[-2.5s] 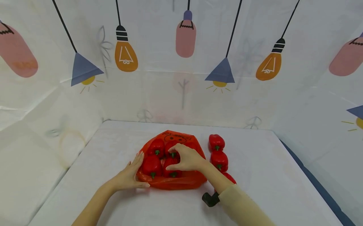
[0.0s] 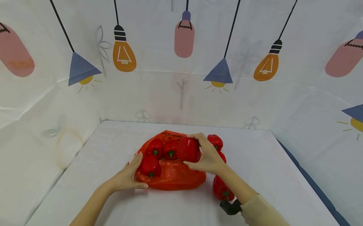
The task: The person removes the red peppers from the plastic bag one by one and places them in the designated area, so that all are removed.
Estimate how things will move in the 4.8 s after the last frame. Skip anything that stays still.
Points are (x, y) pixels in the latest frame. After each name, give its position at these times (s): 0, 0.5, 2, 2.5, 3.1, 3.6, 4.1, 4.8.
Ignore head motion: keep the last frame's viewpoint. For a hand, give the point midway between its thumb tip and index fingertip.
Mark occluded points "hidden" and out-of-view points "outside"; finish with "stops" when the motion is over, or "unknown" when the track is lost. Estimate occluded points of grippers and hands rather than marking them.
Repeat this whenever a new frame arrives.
red bell pepper: (188, 149) (208, 144) (249, 136) (246, 138) (234, 146) stops
right hand: (187, 151) (206, 146) (250, 139) (247, 140) (233, 146) (233, 146) (233, 146) (228, 142)

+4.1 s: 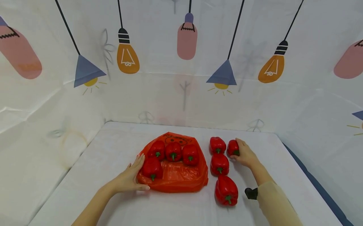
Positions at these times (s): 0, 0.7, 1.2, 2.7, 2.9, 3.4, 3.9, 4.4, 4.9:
right hand: (236, 149) (231, 144) (219, 140) (161, 149) (156, 150) (148, 160) (146, 166) (145, 168) (146, 170)

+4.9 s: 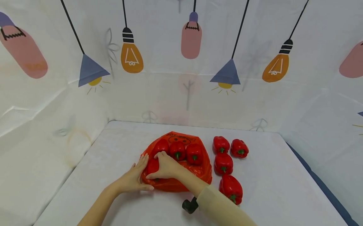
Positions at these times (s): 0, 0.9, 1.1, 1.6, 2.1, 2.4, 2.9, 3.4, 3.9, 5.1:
red bell pepper: (153, 166) (162, 149) (165, 147) (170, 145) (184, 144) (194, 142) (209, 141) (223, 140) (236, 141) (251, 159)
right hand: (150, 169) (159, 151) (162, 148) (167, 146) (180, 144) (191, 142) (206, 140) (222, 139) (235, 141) (249, 160)

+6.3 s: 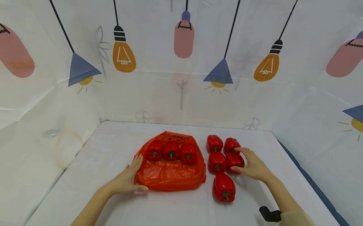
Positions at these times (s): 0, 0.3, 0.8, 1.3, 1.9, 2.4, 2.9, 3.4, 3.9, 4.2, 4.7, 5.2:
red bell pepper: (188, 153) (188, 153) (188, 153) (188, 153) (188, 153) (188, 153) (188, 153) (188, 153) (188, 153) (187, 154) (188, 155) (184, 147)
right hand: (235, 160) (236, 155) (226, 153) (208, 152) (185, 153) (176, 150) (176, 141) (180, 143) (180, 151) (181, 152) (183, 154) (182, 148)

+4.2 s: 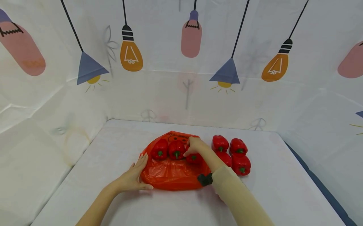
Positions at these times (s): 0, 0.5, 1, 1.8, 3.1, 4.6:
red bell pepper: (193, 154) (194, 155) (191, 147) (200, 140) (226, 142) (258, 150)
right hand: (186, 152) (188, 153) (188, 147) (195, 139) (224, 143) (257, 151)

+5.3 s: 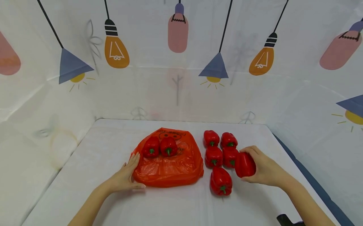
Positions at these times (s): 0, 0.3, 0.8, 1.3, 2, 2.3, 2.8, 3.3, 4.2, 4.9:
red bell pepper: (245, 164) (242, 177) (239, 178) (240, 182) stops
right hand: (244, 168) (240, 181) (237, 182) (238, 166) (221, 158) (210, 156) (190, 154) (174, 150) (162, 141) (163, 142)

